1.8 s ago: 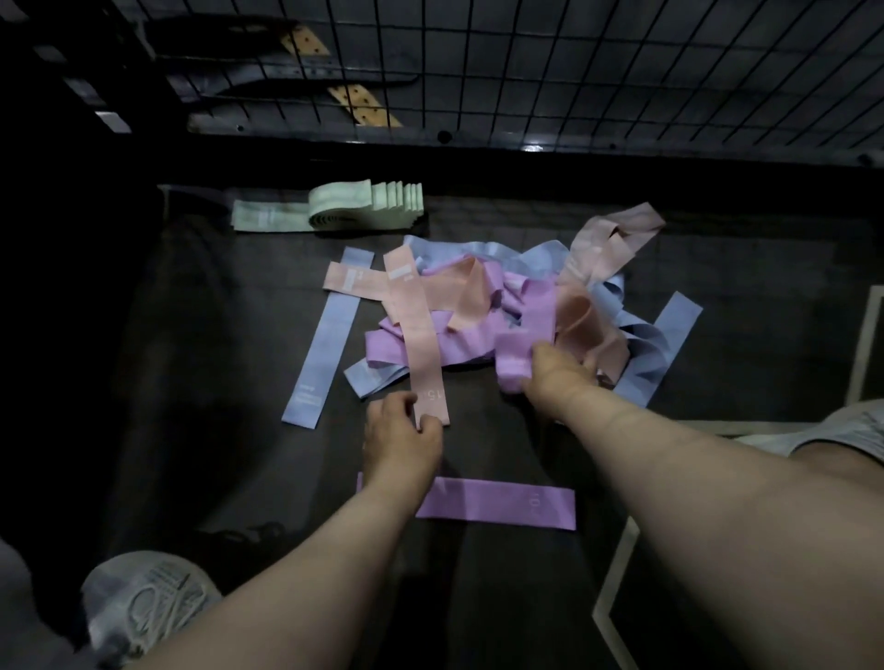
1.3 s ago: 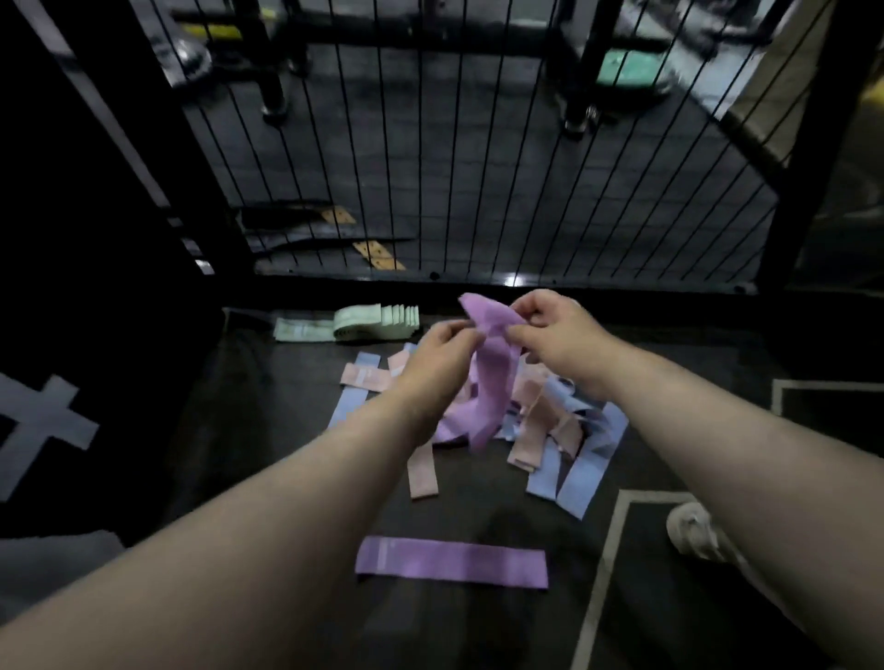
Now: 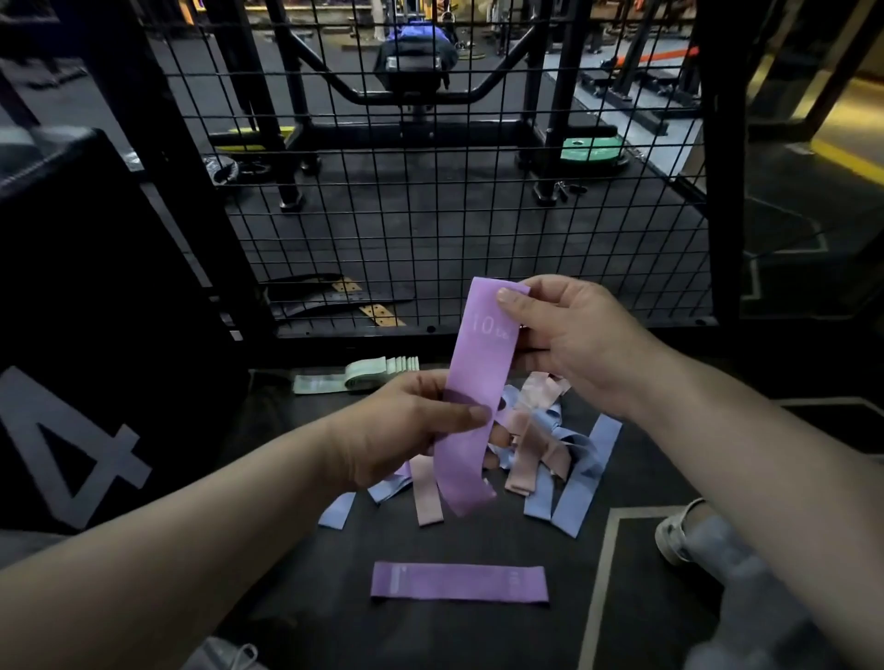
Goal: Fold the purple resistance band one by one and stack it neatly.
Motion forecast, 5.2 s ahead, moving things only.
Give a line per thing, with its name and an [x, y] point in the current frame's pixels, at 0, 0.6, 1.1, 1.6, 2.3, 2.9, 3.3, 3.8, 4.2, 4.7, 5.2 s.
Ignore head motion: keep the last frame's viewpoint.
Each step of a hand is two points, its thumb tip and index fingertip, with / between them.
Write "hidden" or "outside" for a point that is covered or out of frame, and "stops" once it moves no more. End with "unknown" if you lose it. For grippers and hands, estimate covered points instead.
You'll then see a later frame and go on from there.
purple resistance band: [474, 394] [470, 412] [462, 390] [521, 352] [450, 449] [461, 577] [460, 575] [460, 575] [460, 576] [458, 573] [462, 579]
left hand: [484, 425]/[493, 411] [461, 353]/[453, 366] [471, 405]/[473, 402] [447, 432]/[447, 430] [353, 439]/[349, 439] [381, 563]/[376, 562] [381, 568]/[377, 568] [384, 565]/[378, 562] [400, 591]/[406, 556] [392, 583]/[398, 554] [415, 550]/[405, 521]
right hand: [501, 300]/[495, 308] [467, 349]/[467, 354] [493, 316]/[488, 318] [621, 265]/[611, 257] [560, 433]/[553, 425] [544, 590]/[553, 585] [539, 589]/[543, 579] [535, 584]/[545, 580] [516, 615]/[508, 552] [518, 598]/[508, 551] [454, 473]/[459, 459]

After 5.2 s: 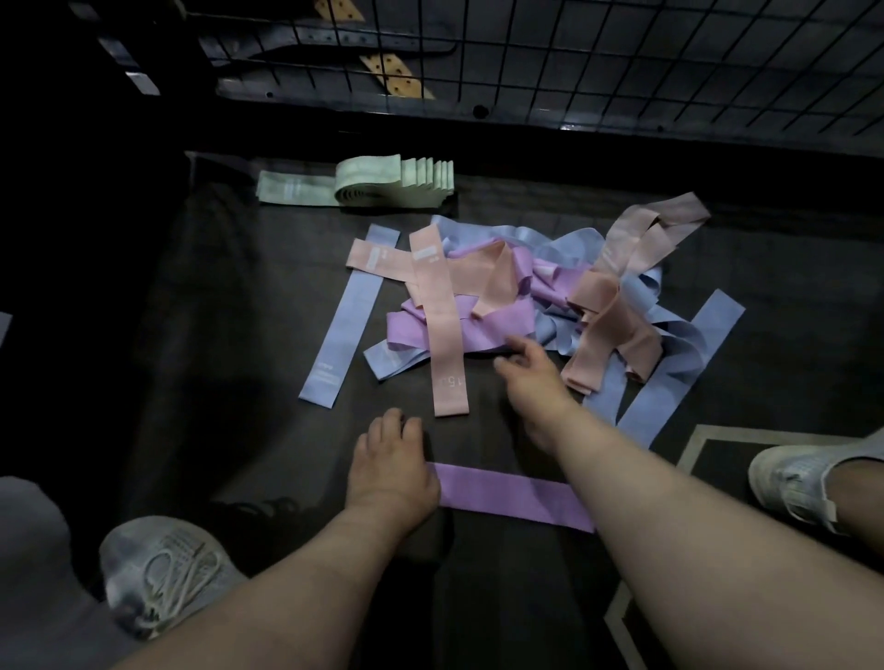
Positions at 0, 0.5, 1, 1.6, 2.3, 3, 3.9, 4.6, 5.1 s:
purple resistance band: [481, 330] [479, 285] [642, 30] [842, 272] [882, 282] [783, 387] [556, 542] [650, 457] [615, 423]
left hand: [430, 459]/[418, 413] [463, 343]/[456, 324] unknown
right hand: [494, 361]/[502, 338] [519, 266]/[516, 235] unknown

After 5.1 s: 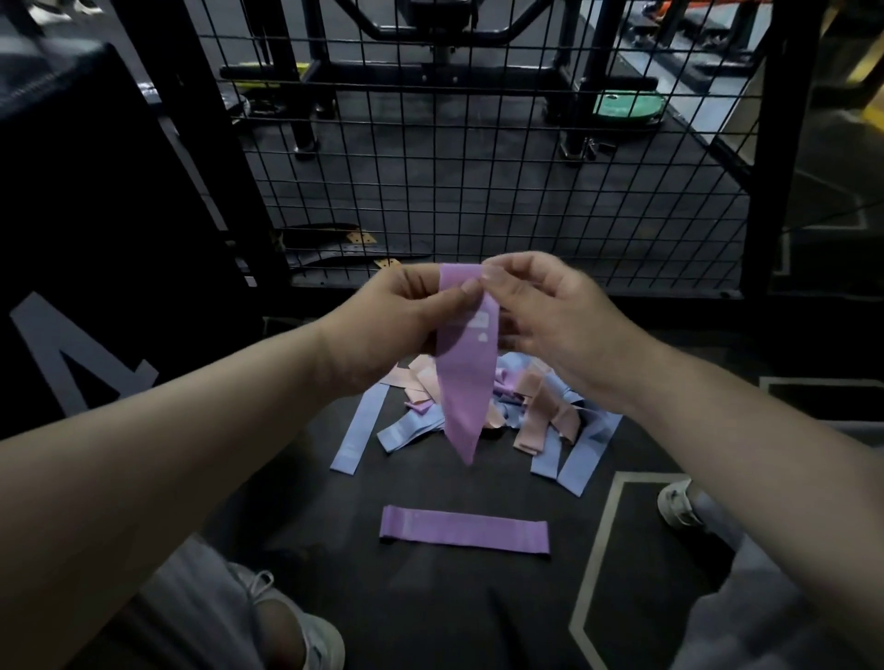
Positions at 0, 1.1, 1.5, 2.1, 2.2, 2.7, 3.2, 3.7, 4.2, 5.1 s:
purple resistance band: [467, 359] [403, 320] [449, 421] [467, 524] stops
left hand: [476, 291]/[492, 311] [309, 266]/[304, 256] [345, 412]/[345, 400] [389, 509]/[380, 508] [389, 514]/[384, 514] [396, 516]/[393, 512] [413, 534]/[425, 497] [403, 530]/[397, 491] [387, 520]/[383, 519] [430, 404]/[421, 391]
right hand: [482, 280]/[479, 280] [513, 367]/[515, 366] [538, 415]/[543, 414] [541, 517]/[544, 521] [542, 522]/[544, 526] [538, 525]/[542, 524] [507, 561]/[507, 502] [518, 528]/[533, 502] [543, 527]/[545, 530] [482, 404]/[478, 397]

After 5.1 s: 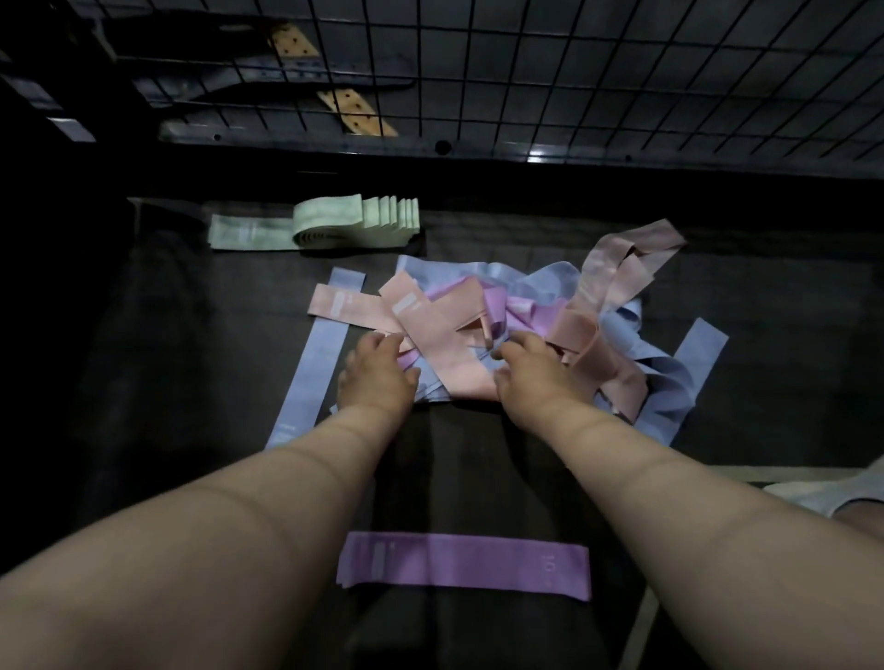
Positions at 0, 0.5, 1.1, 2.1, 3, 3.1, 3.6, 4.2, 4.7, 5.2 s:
purple resistance band: [407, 356] [419, 331] [512, 123] hidden hidden hidden hidden hidden outside [527, 611]
left hand: [413, 365]/[399, 338] [392, 305]/[385, 305] unknown
right hand: [499, 368]/[491, 350] [468, 406]/[468, 381] [423, 310]/[486, 94] unknown

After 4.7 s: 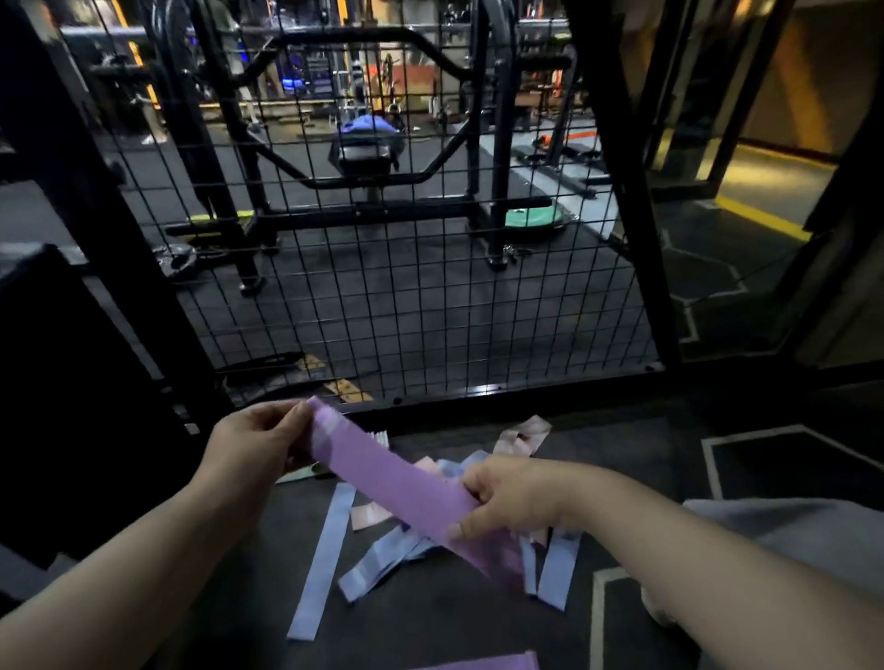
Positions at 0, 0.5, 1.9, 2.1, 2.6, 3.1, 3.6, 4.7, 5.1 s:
purple resistance band: [412, 495] [412, 522] outside outside outside stops
purple resistance band: [463, 492] [463, 492] [463, 492] [463, 492] [463, 492] [463, 492] [463, 492] [469, 463] [472, 452]
left hand: [309, 405]/[320, 405] [284, 476]/[290, 478] outside outside outside outside/[384, 662] outside/[349, 664] [448, 494]/[448, 498] [435, 479]/[439, 470]
right hand: [445, 534]/[467, 525] [537, 540]/[535, 539] outside/[540, 667] [523, 669]/[528, 665] [525, 662]/[532, 653] outside/[493, 643] [510, 667]/[531, 636] [452, 491]/[452, 494] [483, 433]/[477, 425]

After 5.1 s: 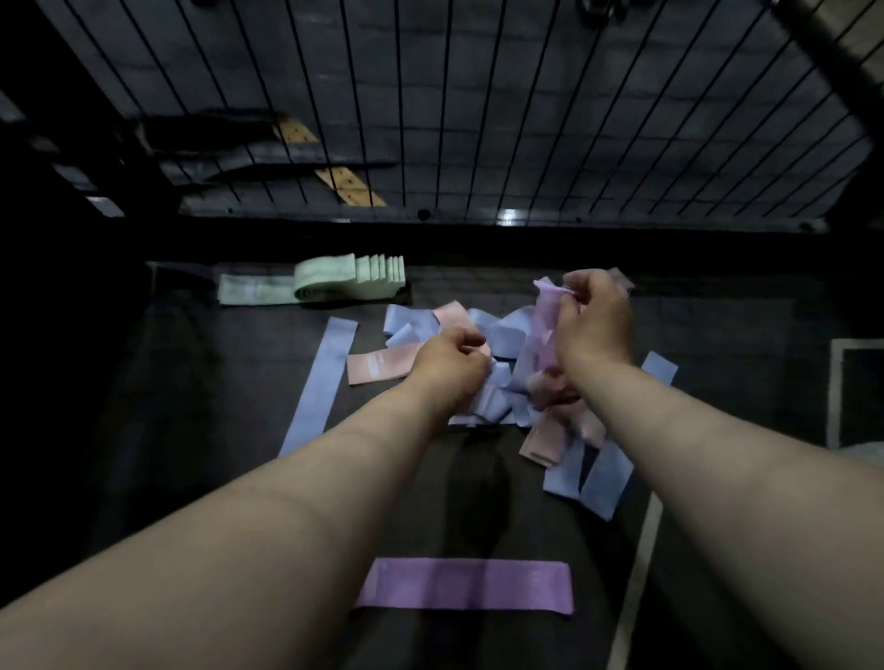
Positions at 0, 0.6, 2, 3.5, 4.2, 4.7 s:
purple resistance band: [547, 325] [587, 271] [707, 407] [658, 457] [622, 467] [707, 434]
left hand: [479, 355]/[486, 340] [720, 142]/[696, 82] [725, 292]/[692, 244] [696, 267]/[694, 277] [691, 146]/[666, 205] [779, 286]/[764, 232]
right hand: [568, 297]/[560, 281] [768, 30]/outside [840, 214]/outside outside/[851, 149] [783, 261]/[776, 214] [869, 193]/[819, 184]

